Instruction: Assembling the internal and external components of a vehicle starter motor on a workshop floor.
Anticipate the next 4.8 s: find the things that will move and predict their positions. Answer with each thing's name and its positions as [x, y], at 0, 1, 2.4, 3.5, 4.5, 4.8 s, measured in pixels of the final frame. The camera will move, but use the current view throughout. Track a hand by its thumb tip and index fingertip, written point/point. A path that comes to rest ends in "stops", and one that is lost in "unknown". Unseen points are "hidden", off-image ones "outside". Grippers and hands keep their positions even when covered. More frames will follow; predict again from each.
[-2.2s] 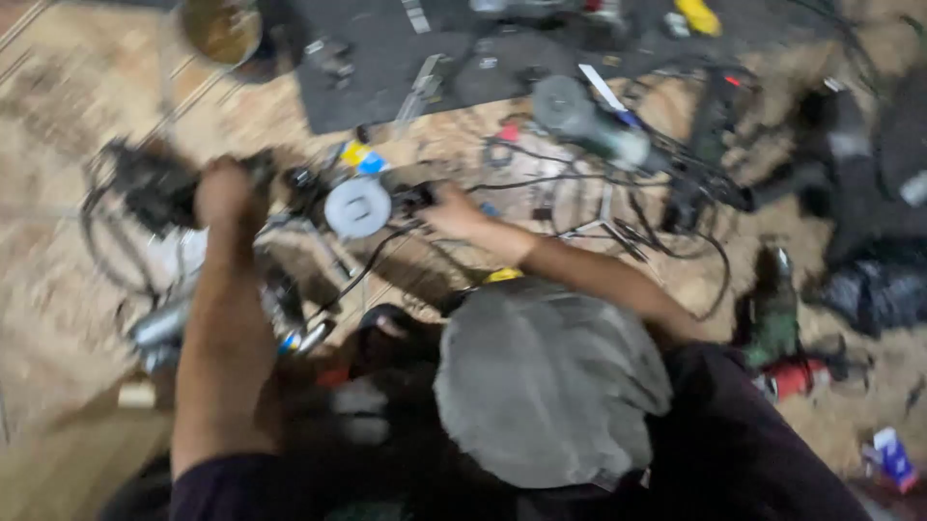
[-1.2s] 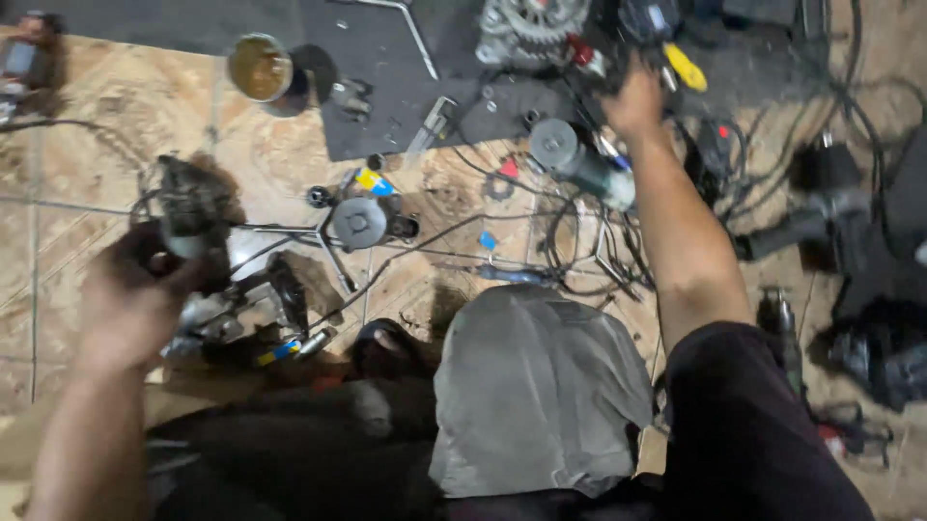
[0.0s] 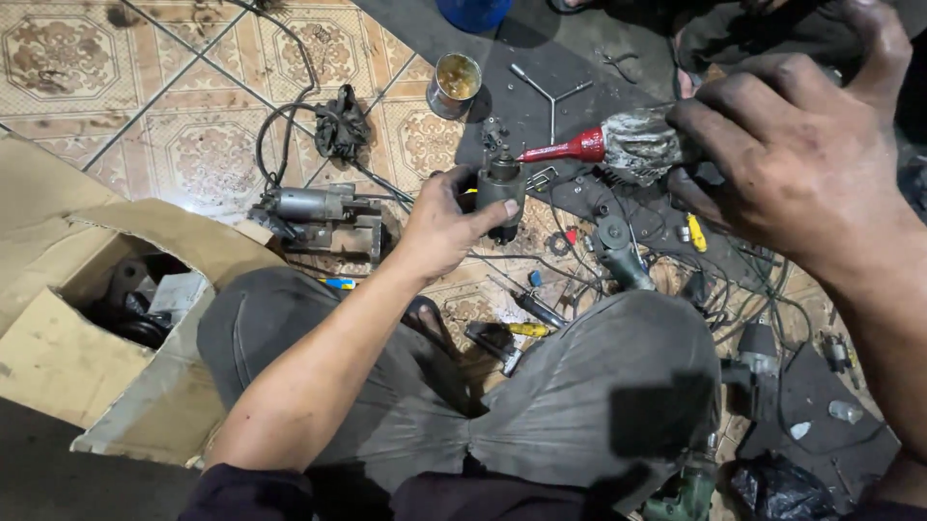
cylindrical metal starter solenoid: [501, 195] [497, 195] [395, 192] [478, 211] [563, 259] [580, 226]
oil bottle with red nozzle: [645, 145] [647, 149] [736, 231] [672, 218] stops
left hand: [517, 206]/[507, 180] [515, 206]/[495, 177] [400, 176]/[402, 181] [504, 205]/[482, 197] [527, 208]/[512, 195] [495, 223]/[485, 174]
right hand: [667, 166]/[683, 104] [667, 175]/[684, 110] [704, 231]/[724, 236] [657, 238]/[664, 232] [552, 266]/[568, 249] [561, 235]/[582, 214]

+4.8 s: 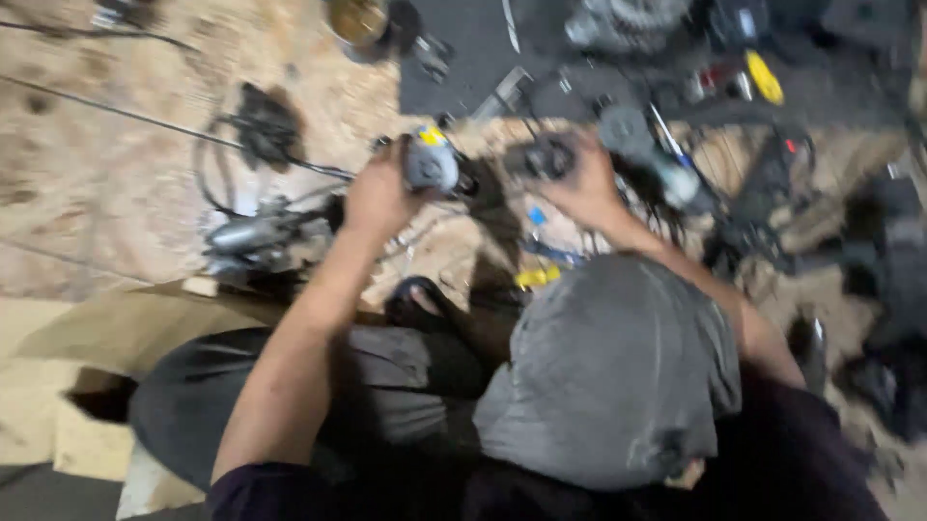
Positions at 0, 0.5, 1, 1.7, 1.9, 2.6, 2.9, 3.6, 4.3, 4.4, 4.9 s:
cylindrical metal starter solenoid: [542, 159] [530, 153] [514, 176] [502, 165] [495, 163] [489, 164] [485, 166] [485, 169] [506, 157] [507, 159] [528, 154]
left hand: [434, 194]/[404, 138] [454, 212]/[440, 151] [462, 194]/[467, 164] [464, 173]/[466, 168] [465, 176]/[466, 169] [464, 178]/[464, 169] [465, 179]/[462, 159] [461, 179]/[462, 163] [465, 184]/[465, 161] [464, 184]/[468, 162] [482, 185]/[477, 157]
right hand: [519, 180]/[542, 141] [511, 171]/[533, 129] [487, 191]/[506, 163] [484, 185]/[497, 147] [487, 184]/[490, 147] [483, 194]/[480, 151] [485, 194]/[477, 150] [473, 191]/[469, 151] [492, 180]/[497, 155] [494, 179]/[496, 153] [524, 166]/[515, 143]

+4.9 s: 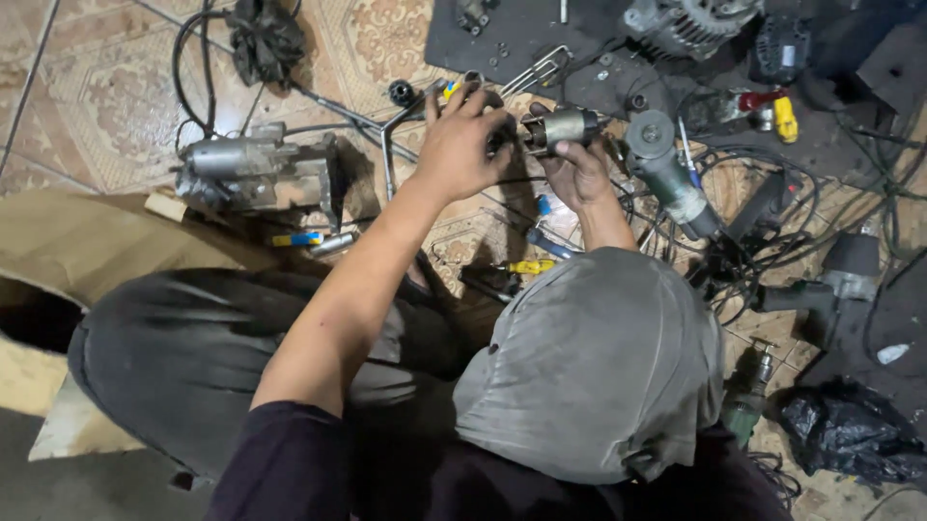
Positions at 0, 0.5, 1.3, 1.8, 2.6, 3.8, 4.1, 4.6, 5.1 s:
cylindrical metal starter solenoid: [562, 129] [573, 124] [555, 125] [522, 136] [509, 135] [502, 127] [505, 129] [504, 133] [509, 137]
small dark solenoid plunger: [498, 140] [513, 129] [502, 122] [486, 137] [479, 126] [472, 120] [477, 125] stops
left hand: [512, 151]/[512, 119] [528, 138]/[530, 131] [498, 146]/[499, 113] [493, 141]/[494, 124] [486, 137]/[490, 113] [480, 133]/[481, 120] [487, 141]/[486, 126] stops
right hand: [555, 142]/[551, 114] [556, 144]/[570, 99] [534, 138]/[547, 126] [495, 151]/[512, 115] [503, 168]/[510, 103] [502, 161]/[505, 97] [507, 165]/[500, 102] [501, 168]/[506, 108] [499, 162]/[502, 111]

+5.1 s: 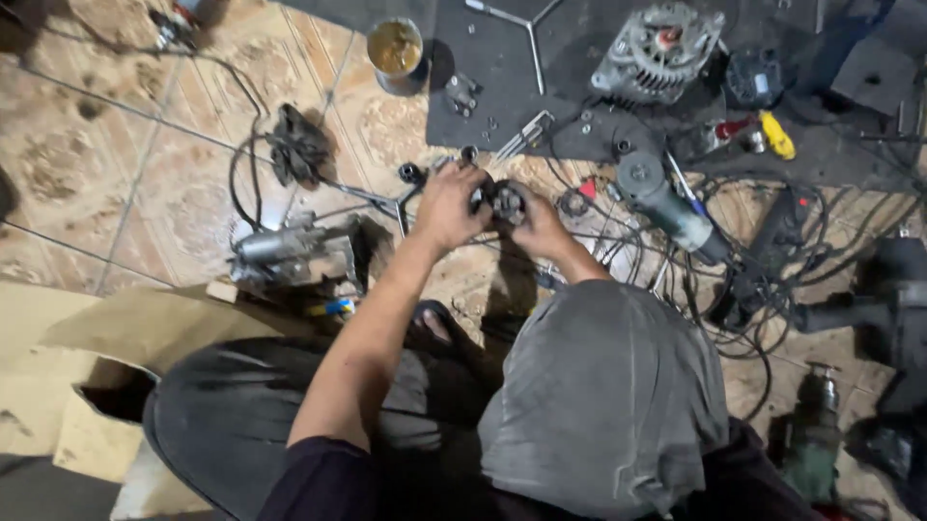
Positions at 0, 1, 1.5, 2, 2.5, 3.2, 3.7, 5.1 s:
right hand: [501, 229]/[497, 185] [499, 229]/[506, 179] [510, 229]/[504, 180] [510, 227]/[503, 181] [488, 219]/[500, 178] [514, 215]/[496, 177] [512, 219]/[501, 178] [608, 285]/[618, 267]

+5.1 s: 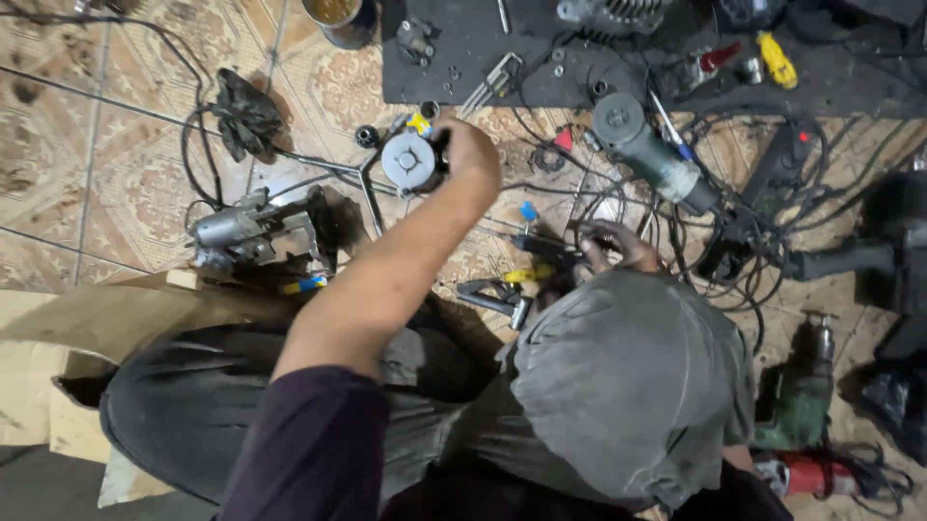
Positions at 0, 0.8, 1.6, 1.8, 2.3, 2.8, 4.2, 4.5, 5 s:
cylindrical metal starter solenoid: hidden [439, 173] [467, 168] [452, 172] [467, 168] [458, 166] [460, 161] [455, 161] [468, 163]
starter drive housing with round silver plate: [410, 161] [421, 158] [433, 164] [433, 161] [434, 161] [435, 161] [438, 157] [431, 156] [443, 149]
left hand: [472, 163]/[462, 155] [393, 185]/[439, 157] [407, 178]/[458, 171] [414, 175]/[466, 157] [461, 164]/[430, 178] [451, 172]/[426, 165] [426, 175]/[459, 162] [429, 170]/[459, 158] [431, 174]/[458, 147]
right hand: [580, 239]/[591, 220] [553, 240]/[550, 223] [605, 111]/[602, 101] [518, 163]/[505, 145] [468, 58]/[502, 58] [463, 91]/[455, 67] [450, 106]/[449, 87] [445, 53]/[462, 60] [488, 83]/[497, 89]

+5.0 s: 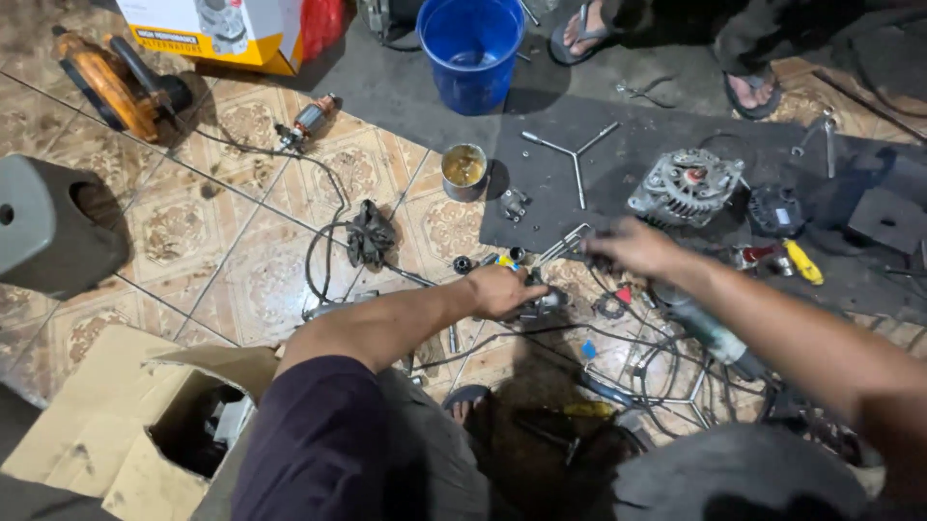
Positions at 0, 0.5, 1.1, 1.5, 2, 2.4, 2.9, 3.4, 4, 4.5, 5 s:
left hand: [513, 303]/[539, 286] [528, 306]/[547, 283] [526, 303]/[547, 285] [526, 293]/[547, 284] [521, 299]/[543, 284] [531, 294]/[544, 286] [527, 302]/[548, 284] stops
right hand: [583, 244]/[586, 249] [549, 293]/[552, 287] [546, 299]/[551, 292] [547, 300]/[550, 294] [553, 298]/[547, 309] [550, 295]/[548, 303] [552, 297]/[553, 293] [551, 297]/[546, 306] stops

